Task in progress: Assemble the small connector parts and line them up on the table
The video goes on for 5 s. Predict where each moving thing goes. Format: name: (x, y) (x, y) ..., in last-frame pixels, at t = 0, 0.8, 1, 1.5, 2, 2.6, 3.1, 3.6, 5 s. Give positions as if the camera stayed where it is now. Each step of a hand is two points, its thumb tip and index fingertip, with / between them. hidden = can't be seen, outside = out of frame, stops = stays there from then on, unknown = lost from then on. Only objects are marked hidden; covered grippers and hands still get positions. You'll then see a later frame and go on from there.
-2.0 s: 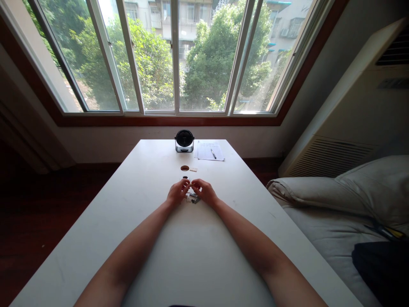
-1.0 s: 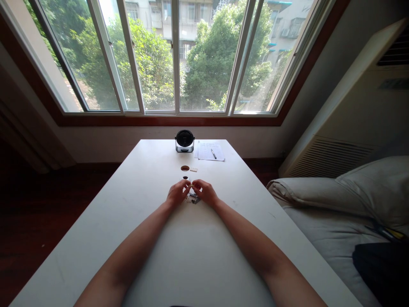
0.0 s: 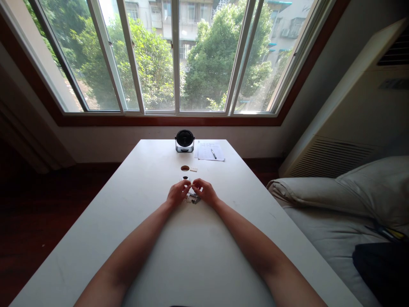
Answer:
small tan connector: (192, 184) (192, 184) (192, 184) (191, 185) (191, 185) (191, 184) (191, 185) (198, 178) (203, 171)
right hand: (194, 188)/(193, 185) (194, 187)/(193, 186) (194, 187)/(193, 186) (194, 186)/(193, 186) (193, 188)/(192, 185) (193, 188)/(193, 185) (193, 188)/(192, 184) (201, 181)/(201, 179) (203, 177)/(203, 171)

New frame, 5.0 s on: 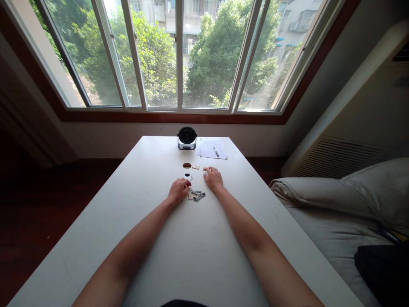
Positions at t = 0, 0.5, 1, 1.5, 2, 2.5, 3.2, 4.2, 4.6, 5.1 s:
small white connector: hidden hidden hidden hidden hidden (190, 192) (190, 190) (191, 186) (190, 180) (188, 178)
left hand: (187, 188)/(191, 187) (189, 188)/(191, 188) (185, 187)/(192, 186) (181, 189)/(185, 187) (189, 196)/(188, 194) (191, 195)/(191, 194) (190, 190)/(192, 189) (191, 188)/(193, 186) (190, 183)/(188, 183) (188, 179)/(186, 181)
right hand: (205, 174)/(205, 169) (203, 174)/(205, 167) (203, 173)/(204, 166) (202, 173)/(204, 166) (208, 171)/(207, 168) (208, 174)/(207, 172) (206, 174)/(206, 170) (204, 173)/(204, 167) (204, 174)/(201, 172) (192, 182)/(188, 180)

